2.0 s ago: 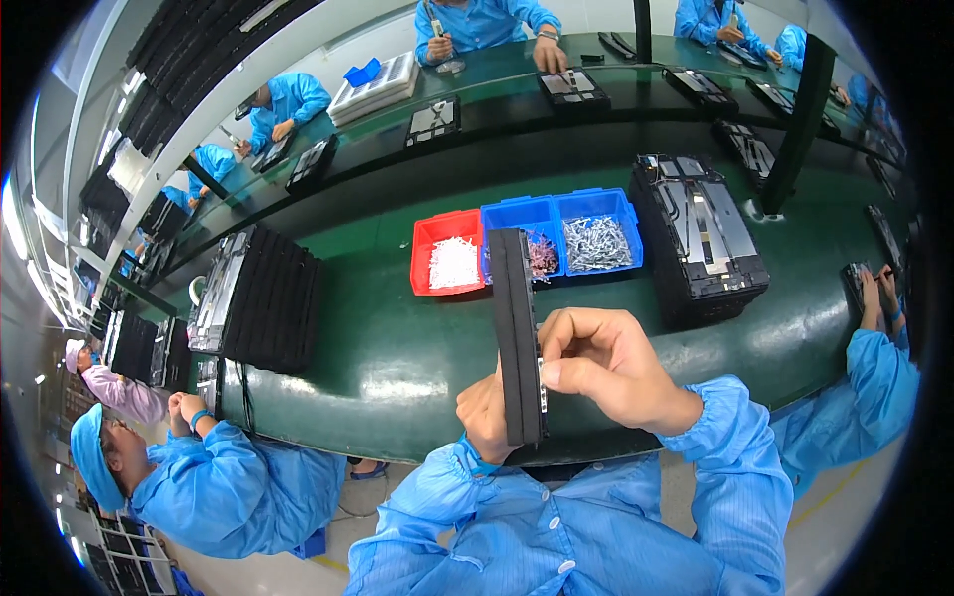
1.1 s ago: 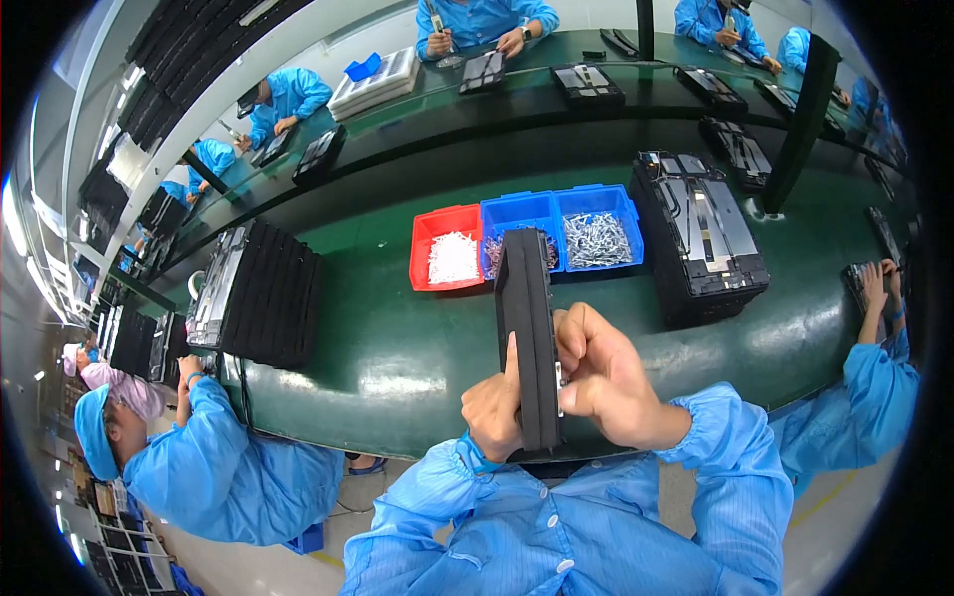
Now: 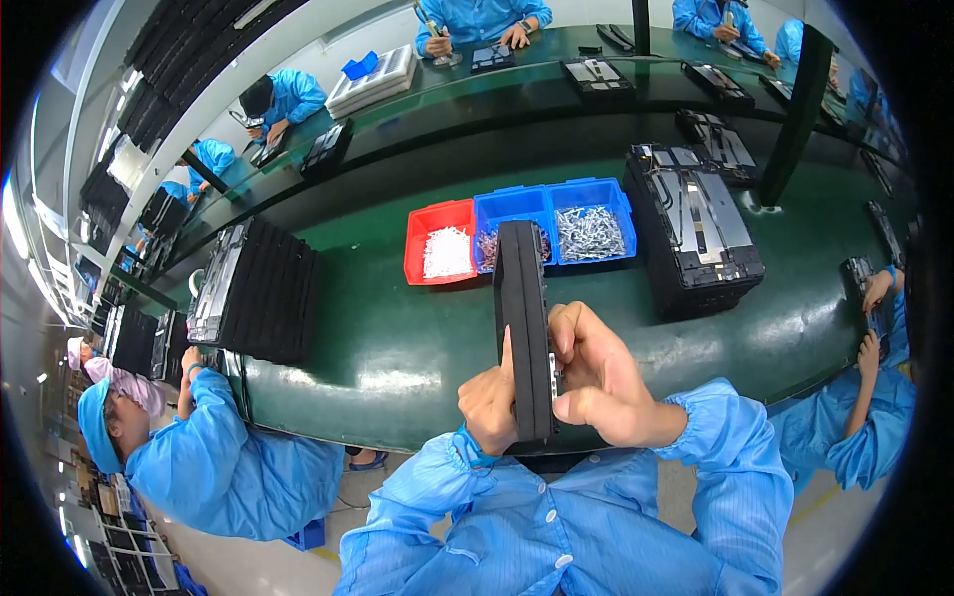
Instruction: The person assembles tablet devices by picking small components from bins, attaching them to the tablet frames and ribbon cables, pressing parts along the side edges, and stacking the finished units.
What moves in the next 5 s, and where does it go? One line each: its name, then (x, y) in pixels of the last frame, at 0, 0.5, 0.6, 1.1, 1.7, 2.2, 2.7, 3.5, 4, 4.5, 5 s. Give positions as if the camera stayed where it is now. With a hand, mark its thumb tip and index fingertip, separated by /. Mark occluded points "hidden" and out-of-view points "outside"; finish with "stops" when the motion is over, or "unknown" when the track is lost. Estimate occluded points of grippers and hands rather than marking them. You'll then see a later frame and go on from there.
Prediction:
black tablet frame with silver panel: (526, 331) (537, 293) (587, 283) (705, 200) (702, 214) stops
black tablet frame with silver panel: (717, 145) (717, 145) (717, 145) (717, 145) (717, 145) (675, 117) (710, 75) (627, 414) (583, 400) stops
left hand: (539, 378)/(516, 329) (526, 345)/(511, 302) (565, 297)/(558, 255) (702, 250)/(671, 253) (640, 267)/(636, 258) (638, 300)/(638, 302) (552, 284)/(554, 273) (496, 260)/(495, 253) (474, 261)/(471, 259) (529, 372)/(531, 366) (554, 384)/(553, 376)
right hand: (556, 406)/(564, 350) (659, 315)/(663, 251) (691, 302)/(686, 255) (757, 203)/(747, 202) (747, 170)/(742, 188) (715, 163)/(714, 150) (785, 113)/(779, 133) (721, 450)/(705, 422) (654, 457)/(653, 465) (597, 335)/(597, 310) (596, 343)/(605, 318)

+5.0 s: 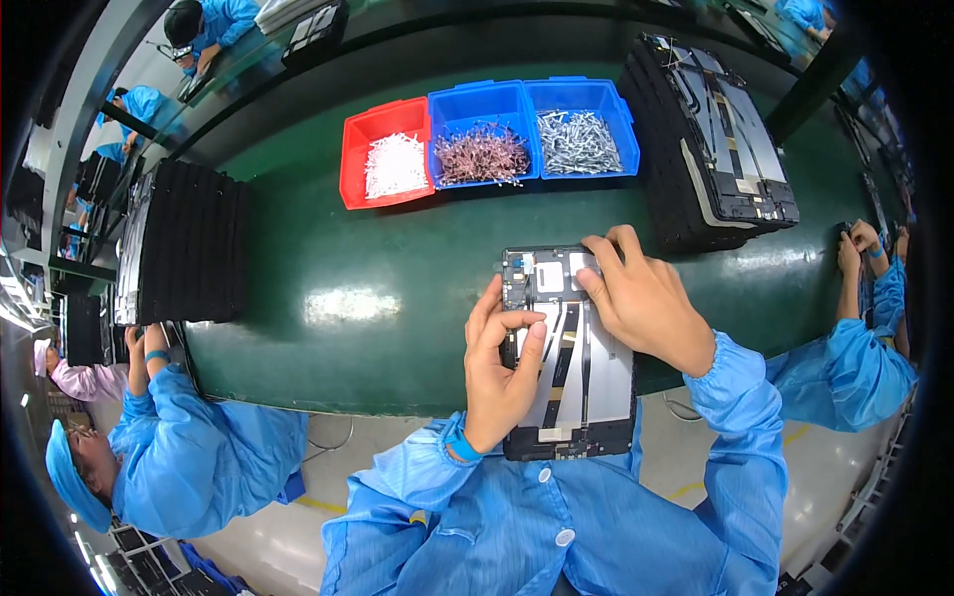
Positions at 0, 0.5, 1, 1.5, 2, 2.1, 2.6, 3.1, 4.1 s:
left hand: (537, 327)/(535, 317) (506, 320)/(504, 311) (489, 333)/(503, 303) (494, 309)/(490, 308) (496, 310)/(488, 312) (496, 311)/(488, 313) (494, 308)/(488, 310) (493, 313)/(489, 312) (505, 304)/(494, 303)
right hand: (587, 277)/(597, 246) (536, 336)/(535, 322) (535, 322)/(533, 311) (527, 320)/(527, 311) (525, 321)/(525, 312) (525, 321)/(526, 311) (525, 324)/(528, 318) (526, 326)/(531, 321) (579, 154)/(582, 151)

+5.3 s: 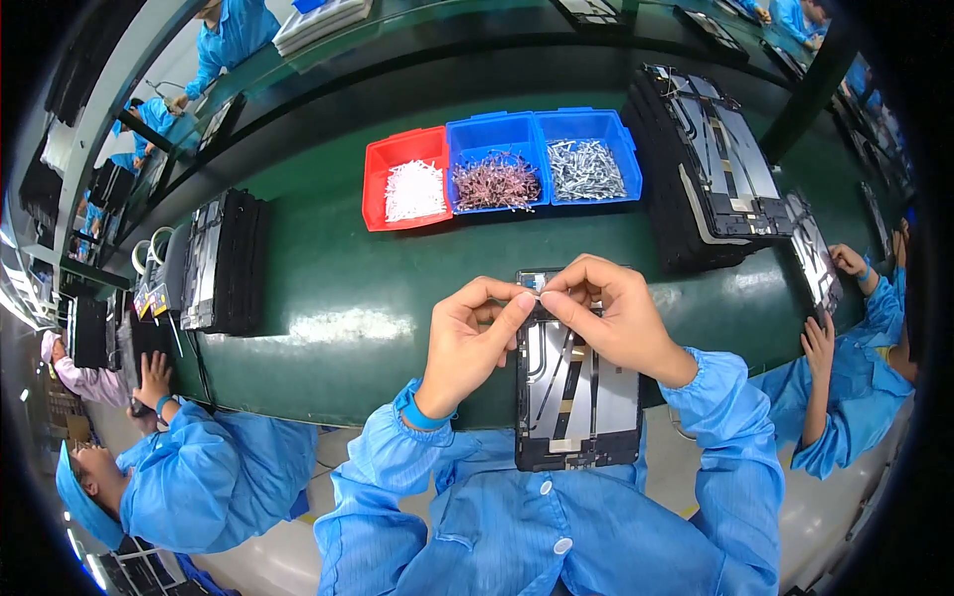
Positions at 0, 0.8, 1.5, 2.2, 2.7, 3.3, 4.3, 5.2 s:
black tablet frame with silver panel: (580, 371) (580, 371) (576, 381) (480, 271) (482, 269) (486, 273) (491, 275) (498, 275)
small silver button strip: (537, 298) (595, 277) (621, 314) (537, 350) (535, 354) (541, 356) (550, 359) (557, 357)
left hand: (524, 293)/(527, 297) (408, 212)/(401, 208) (566, 363)/(570, 356) (507, 334)/(495, 305) (508, 332)/(494, 301) (510, 331)/(493, 294) (512, 324)/(490, 283) (519, 328)/(502, 283)
right hand: (552, 305)/(552, 296) (597, 284)/(598, 281) (633, 310)/(635, 309) (547, 347)/(554, 348) (540, 355)/(546, 350) (546, 356)/(558, 354) (551, 340)/(551, 332) (557, 349)/(547, 286)

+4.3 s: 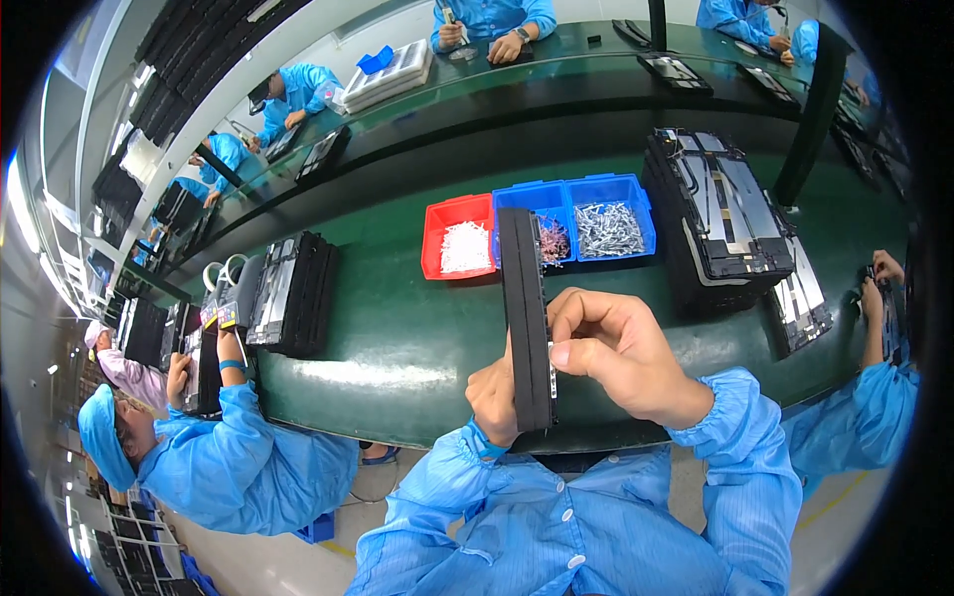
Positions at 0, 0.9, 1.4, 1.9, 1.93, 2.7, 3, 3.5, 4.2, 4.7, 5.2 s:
black tablet frame with silver panel: (526, 320) (531, 319) (538, 318) (515, 325) (515, 331) (566, 402) (564, 400) (677, 302) (727, 194) stops
black tablet frame with silver panel: (801, 298) (801, 298) (801, 298) (801, 298) (801, 298) (801, 298) (801, 298) (801, 298) (801, 298) (800, 312) (828, 337)
left hand: (539, 359)/(520, 321) (544, 362)/(528, 320) (556, 367)/(532, 318) (531, 388)/(520, 362) (533, 395)/(516, 361) (540, 359)/(559, 338) (539, 357)/(565, 336) (597, 354)/(586, 290) (716, 212)/(669, 187) (575, 300)/(576, 273) (525, 263)/(522, 249)
right hand: (554, 355)/(555, 350) (559, 363)/(554, 316) (569, 375)/(562, 318) (642, 281)/(640, 238) (642, 277)/(640, 236) (584, 429)/(557, 434) (582, 426)/(557, 427) (739, 279)/(734, 250) (753, 153)/(745, 168) (806, 270)/(810, 270) (858, 342)/(860, 328)

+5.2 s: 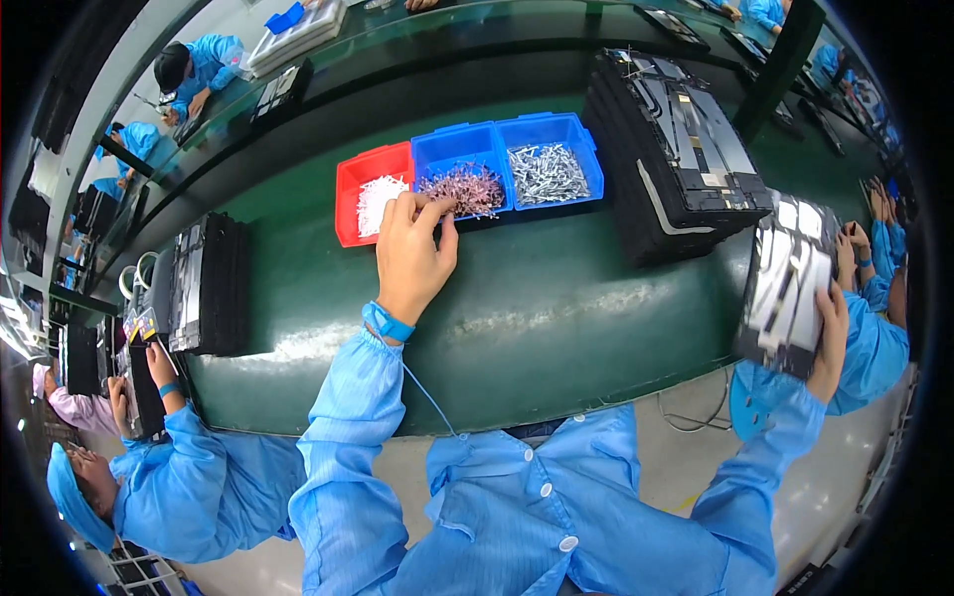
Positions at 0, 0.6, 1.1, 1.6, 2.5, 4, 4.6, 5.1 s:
black tablet frame with silver panel: (786, 283) (606, 386) (539, 358) stops
left hand: (454, 218)/(449, 203) (490, 182)/(488, 174) (464, 163)/(455, 158) (480, 344)/(475, 330) (475, 360)/(476, 347) (476, 332)/(469, 333) stops
right hand: (820, 292)/(819, 277) (652, 370)/(651, 336) (590, 353)/(607, 322) (560, 279)/(565, 256) (508, 360)/(500, 349) (505, 341)/(518, 340) (503, 343)/(517, 341) (517, 328)/(520, 323)

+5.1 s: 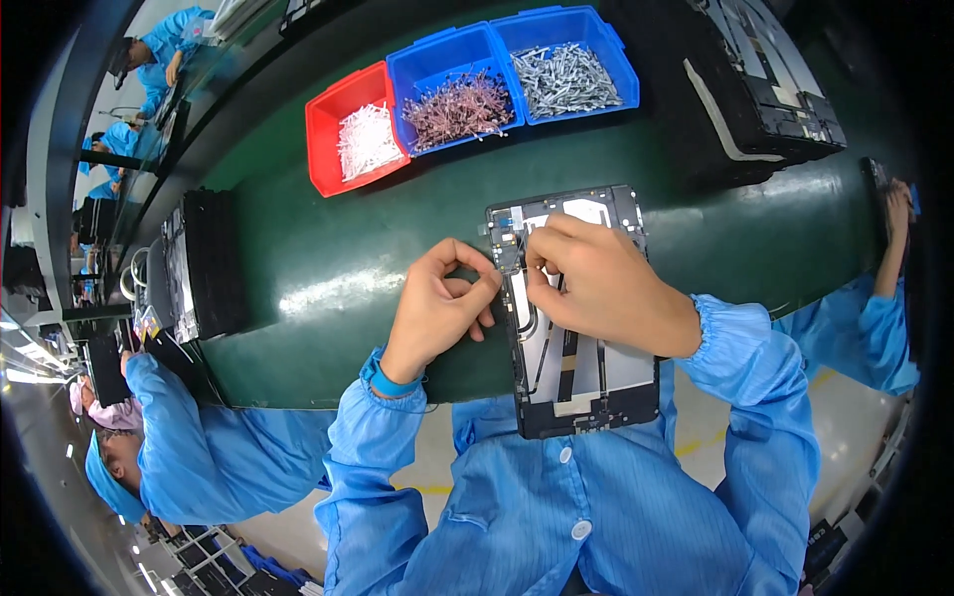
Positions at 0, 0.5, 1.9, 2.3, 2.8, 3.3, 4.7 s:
black tablet frame with silver panel: (575, 311) (575, 311) (575, 311) (575, 311) (575, 311) (575, 311) (459, 206)
small silver button strip: hidden hidden (514, 241) (498, 216) (510, 236) (544, 244) (546, 345)
left hand: (497, 278)/(485, 271) (510, 269)/(497, 261) (493, 247)/(506, 259) (498, 237)/(503, 244) (490, 232)/(496, 237) (435, 188)/(443, 199) (490, 274)/(481, 259)
right hand: (542, 275)/(544, 268) (548, 262)/(554, 254) (534, 220)/(532, 218) (511, 223)/(512, 221) (531, 245)/(538, 237) (558, 244)/(559, 239) (562, 338)/(571, 335)

